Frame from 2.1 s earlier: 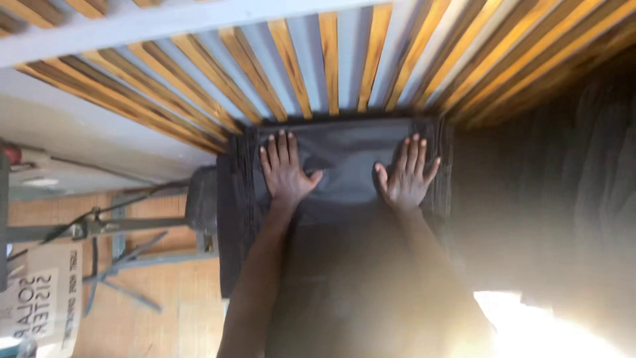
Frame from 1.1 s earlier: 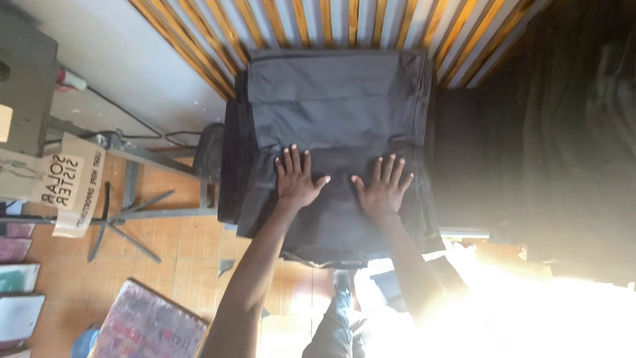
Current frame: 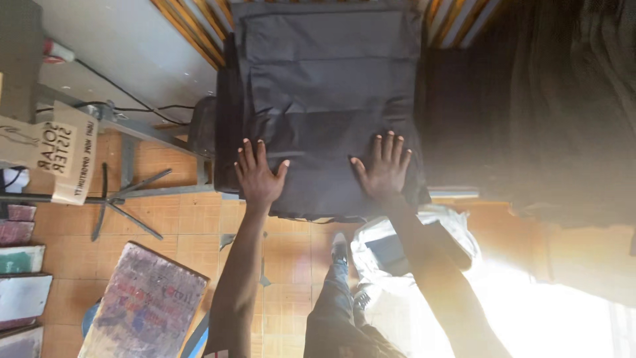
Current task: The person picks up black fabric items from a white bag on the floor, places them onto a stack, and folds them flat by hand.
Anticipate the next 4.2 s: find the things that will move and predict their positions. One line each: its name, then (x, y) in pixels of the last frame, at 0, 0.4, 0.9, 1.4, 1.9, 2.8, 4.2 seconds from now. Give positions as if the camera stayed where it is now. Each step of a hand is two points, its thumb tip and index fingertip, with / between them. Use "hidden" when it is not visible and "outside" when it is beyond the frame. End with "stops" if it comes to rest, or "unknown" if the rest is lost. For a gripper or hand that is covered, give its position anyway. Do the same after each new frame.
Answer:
black fabric tote bag: hidden hidden hidden hidden hidden (415, 271) (395, 252)
left hand: (289, 165)/(260, 145) (290, 164)/(263, 146) (303, 180)/(280, 158) (303, 179)/(282, 157) (337, 225)/(328, 208) (396, 267)/(400, 262) (377, 256)/(379, 241)
right hand: (351, 161)/(378, 141) (353, 161)/(377, 140) (349, 174)/(370, 154) (353, 173)/(370, 151) (367, 224)/(379, 203) (431, 269)/(432, 269) (388, 236)/(388, 234)

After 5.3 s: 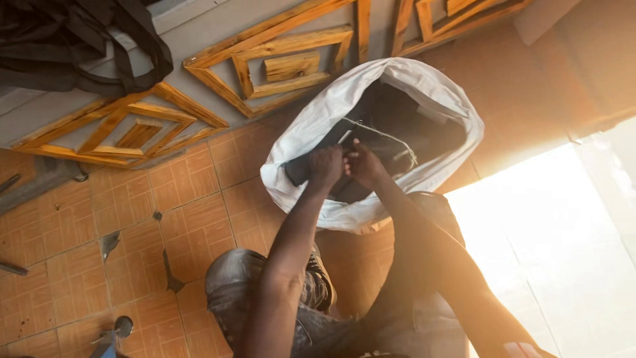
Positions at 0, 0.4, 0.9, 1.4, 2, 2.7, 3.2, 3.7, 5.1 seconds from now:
black fabric tote bag: (343, 164) (337, 165) (335, 156) (338, 140) (347, 142) (338, 129) (321, 124) (284, 75) hidden
left hand: (339, 155)/(337, 156) (319, 159)/(318, 160) (316, 146)/(323, 126) (319, 115)/(312, 126) (322, 114)/(322, 99) (330, 90)/(314, 88) (315, 87)/(283, 96) (272, 13)/(236, 38) unknown
right hand: (352, 143)/(348, 155) (362, 148)/(356, 156) (338, 123)/(337, 126) (354, 149)/(343, 117) (340, 102)/(355, 98) (342, 104)/(344, 73) (331, 113)/(328, 64) outside/(324, 6) unknown

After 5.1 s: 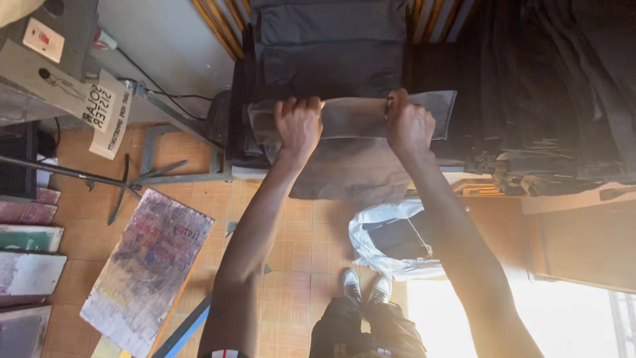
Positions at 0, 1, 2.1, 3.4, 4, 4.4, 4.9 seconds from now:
black fabric tote bag: (350, 141) (344, 107) (327, 86) (328, 69) (323, 65) (331, 70) (329, 73)
left hand: (321, 104)/(314, 109) (312, 57)/(301, 20) (309, 43)/(294, 17) (264, 104)/(258, 91) (275, 130)/(269, 135) (341, 148)/(339, 146) (366, 161)/(370, 161)
right hand: (393, 105)/(393, 102) (354, 38)/(361, 20) (343, 35)/(365, 19) (321, 125)/(322, 97) (319, 119)/(319, 105) (358, 122)/(354, 110) (349, 130)/(353, 122)

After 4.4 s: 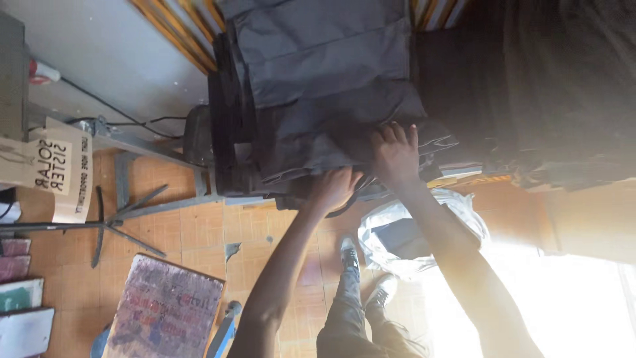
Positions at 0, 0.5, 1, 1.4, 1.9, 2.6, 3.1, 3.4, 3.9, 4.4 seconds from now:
black fabric tote bag: (333, 85) (333, 91) (332, 91) (330, 91) (328, 93) (328, 91) (325, 92) (319, 86) (327, 94) (327, 94)
left hand: (358, 176)/(353, 172) (394, 194)/(398, 192) (328, 158)/(303, 135) (312, 130)/(277, 112) (312, 131)/(280, 112) (311, 130)/(281, 112) (302, 130)/(270, 116) (300, 130)/(267, 116) (349, 157)/(328, 131) (351, 162)/(330, 136)
right hand: (379, 148)/(371, 134) (372, 162)/(372, 148) (368, 146)/(397, 126) (380, 106)/(411, 95) (378, 112)/(409, 99) (383, 116)/(410, 99) (372, 119)/(404, 104) (369, 118)/(400, 102) (356, 151)/(375, 130) (364, 159)/(379, 136)

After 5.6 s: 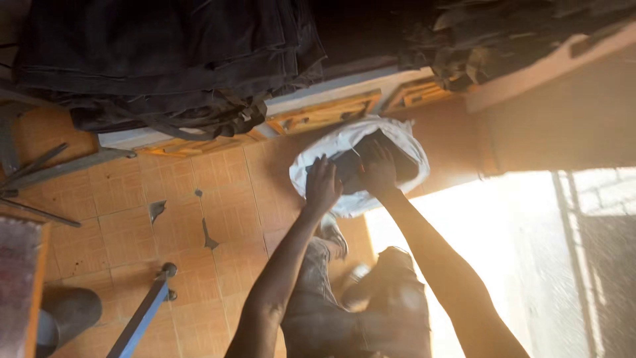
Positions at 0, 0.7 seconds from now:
left hand: (338, 179)/(333, 163) (351, 189)/(348, 178)
right hand: (359, 161)/(360, 147) (353, 182)/(350, 174)

